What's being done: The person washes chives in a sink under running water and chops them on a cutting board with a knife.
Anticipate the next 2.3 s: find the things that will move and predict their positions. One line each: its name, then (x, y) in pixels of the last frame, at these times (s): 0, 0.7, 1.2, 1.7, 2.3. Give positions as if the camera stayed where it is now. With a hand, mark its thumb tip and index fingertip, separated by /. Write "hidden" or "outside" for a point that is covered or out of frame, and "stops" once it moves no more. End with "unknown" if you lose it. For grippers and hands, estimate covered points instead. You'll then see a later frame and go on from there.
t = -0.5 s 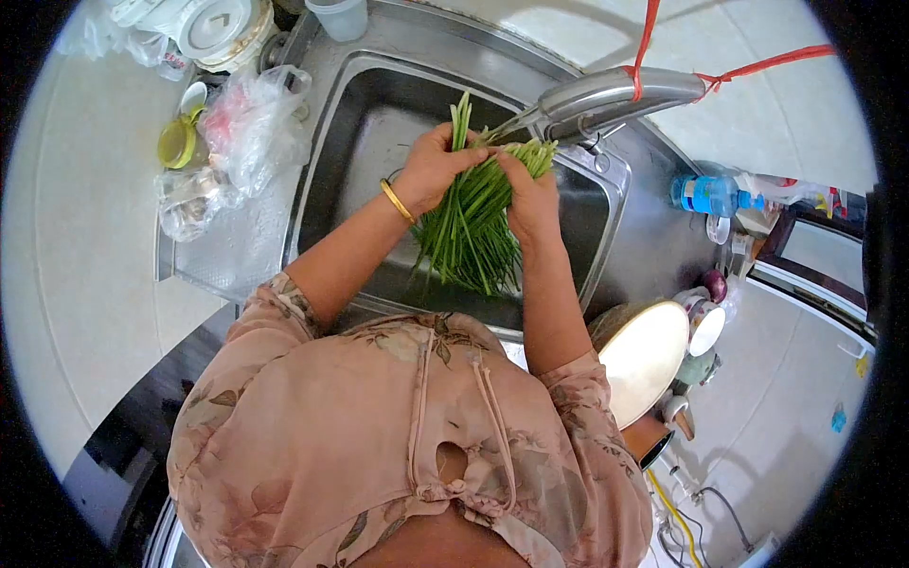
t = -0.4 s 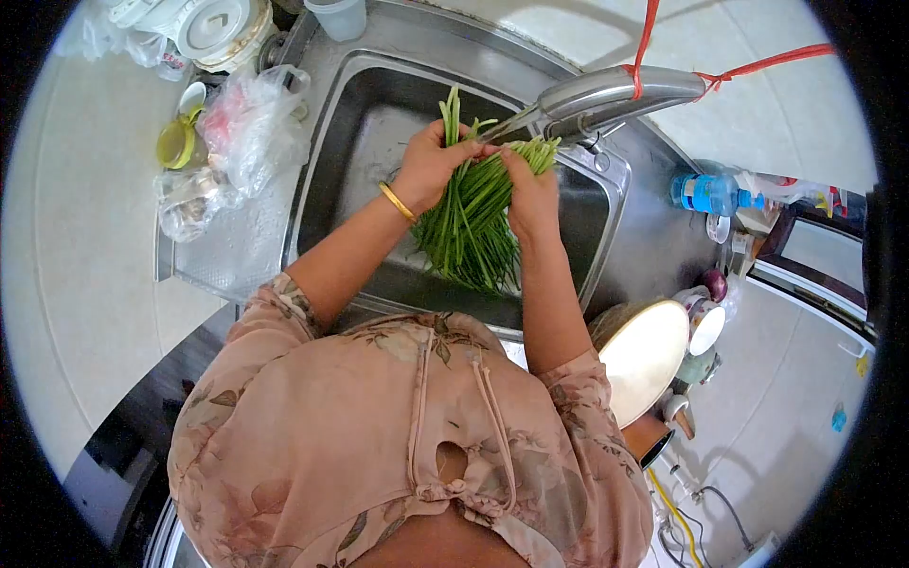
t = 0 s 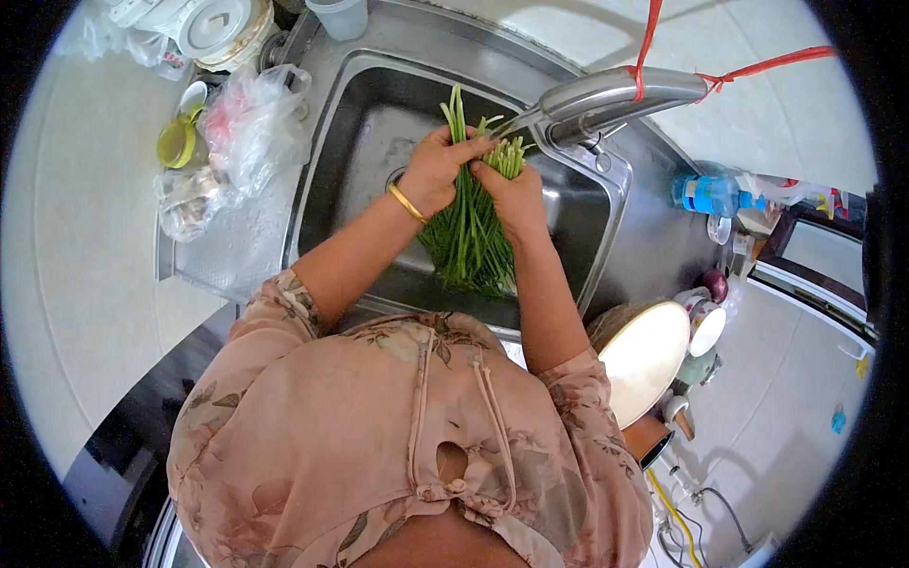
left hand: (486, 140)/(481, 137) (475, 146)/(489, 146) (478, 150)/(491, 150) (484, 154)/(492, 156) (473, 147)/(478, 143)
right hand: (478, 165)/(481, 153) (487, 158)/(489, 146) (498, 152)/(501, 144) (495, 152)/(499, 146) (514, 151)/(517, 148)

